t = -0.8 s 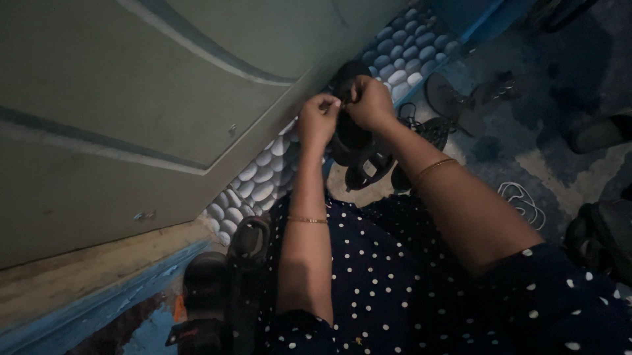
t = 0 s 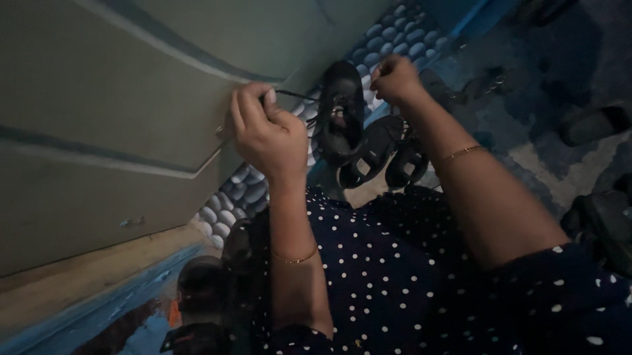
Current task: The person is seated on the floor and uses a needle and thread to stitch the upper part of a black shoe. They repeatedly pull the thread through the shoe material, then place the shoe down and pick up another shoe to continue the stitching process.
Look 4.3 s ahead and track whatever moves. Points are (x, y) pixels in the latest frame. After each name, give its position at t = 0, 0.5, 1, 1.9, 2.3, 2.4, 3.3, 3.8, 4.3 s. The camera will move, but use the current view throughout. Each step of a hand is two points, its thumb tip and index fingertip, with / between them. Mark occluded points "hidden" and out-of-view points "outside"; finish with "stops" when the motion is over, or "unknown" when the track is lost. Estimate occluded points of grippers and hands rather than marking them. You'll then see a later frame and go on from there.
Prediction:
black lace-up shoe: (341, 111) (341, 111) (346, 110) (345, 115) (345, 118) (344, 118) (341, 116) (344, 114) (352, 119)
black shoelace: (314, 99) (334, 106) (343, 104) (331, 100) (328, 101) (329, 100) (328, 101) (354, 92) (342, 79)
left hand: (268, 98)/(267, 91) (277, 113)/(275, 113) (329, 126)/(336, 109) (310, 93)/(303, 90) (322, 100)/(317, 96) (324, 100)/(320, 97) (318, 99)/(312, 96) (321, 117)/(319, 100) (351, 101)/(338, 80)
right hand: (373, 81)/(375, 75) (368, 93)/(369, 83) (355, 125)/(364, 111) (351, 94)/(352, 85) (339, 103)/(333, 97) (337, 105)/(331, 98) (337, 102)/(340, 92) (369, 45)/(374, 51) (355, 74)/(358, 65)

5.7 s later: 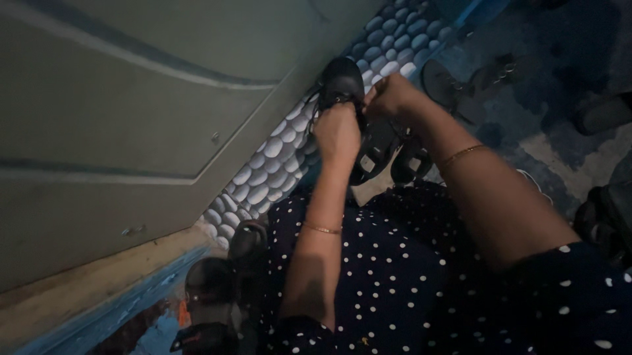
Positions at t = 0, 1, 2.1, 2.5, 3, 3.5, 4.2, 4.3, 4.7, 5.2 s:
black shoelace: (351, 101) (352, 101) (375, 81) (362, 98) (350, 99) (347, 99) (346, 104) (346, 104) (343, 103) (342, 100)
left hand: (350, 111)/(350, 113) (352, 108)/(352, 110) (315, 109)/(315, 97) (320, 109)/(318, 98) (324, 101)/(324, 97) (322, 102)/(319, 102) (309, 111)/(303, 111) (309, 113)/(304, 114) (327, 110)/(323, 105) (343, 117)/(331, 98)
right hand: (368, 113)/(368, 106) (364, 112)/(366, 104) (432, 36)/(433, 36) (442, 18)/(439, 18) (373, 108)/(371, 95) (378, 101)/(374, 96) (388, 103)/(386, 100) (386, 107)/(386, 106) (364, 115)/(364, 101) (352, 120)/(360, 97)

